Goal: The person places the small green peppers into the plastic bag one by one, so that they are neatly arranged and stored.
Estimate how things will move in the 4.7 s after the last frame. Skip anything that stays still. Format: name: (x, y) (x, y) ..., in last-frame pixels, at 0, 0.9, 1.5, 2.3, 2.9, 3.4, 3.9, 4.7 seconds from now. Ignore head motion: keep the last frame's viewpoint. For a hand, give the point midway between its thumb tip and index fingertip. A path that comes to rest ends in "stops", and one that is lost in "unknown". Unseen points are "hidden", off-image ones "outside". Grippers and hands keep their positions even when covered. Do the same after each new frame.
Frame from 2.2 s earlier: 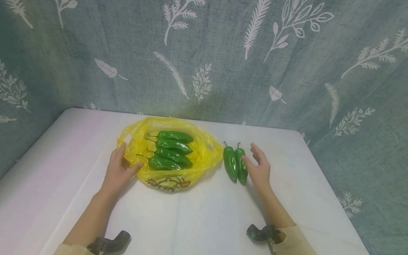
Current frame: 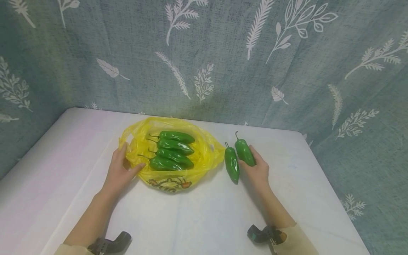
small green pepper: (245, 153) (223, 139) (201, 130) (185, 135) (177, 137) stops
right hand: (239, 152) (219, 140) (195, 131) (180, 136) (176, 138) (180, 135) (183, 132) (198, 131)

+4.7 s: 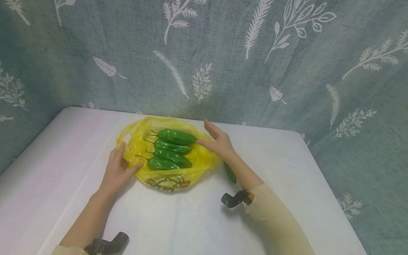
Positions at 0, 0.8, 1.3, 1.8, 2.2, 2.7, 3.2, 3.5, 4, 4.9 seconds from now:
small green pepper: (229, 169) (229, 169) (229, 169) (229, 169) (229, 169) (231, 161) (232, 156) (237, 155) (235, 154) (236, 147)
right hand: (196, 130) (217, 135) (227, 143) (228, 150) (225, 154) (222, 156) (226, 155) (230, 154) (231, 153) (230, 148)

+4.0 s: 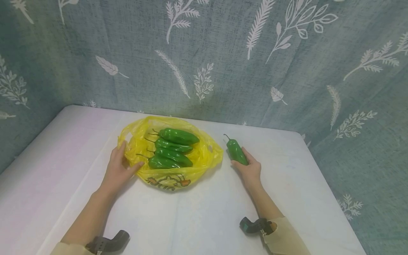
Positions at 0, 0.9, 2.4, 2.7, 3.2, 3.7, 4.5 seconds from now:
small green pepper: (237, 153) (237, 147) (213, 139) (204, 139) (190, 140) (179, 146) (177, 147)
right hand: (232, 153) (231, 148) (208, 141) (201, 141) (186, 142) (175, 147) (174, 148)

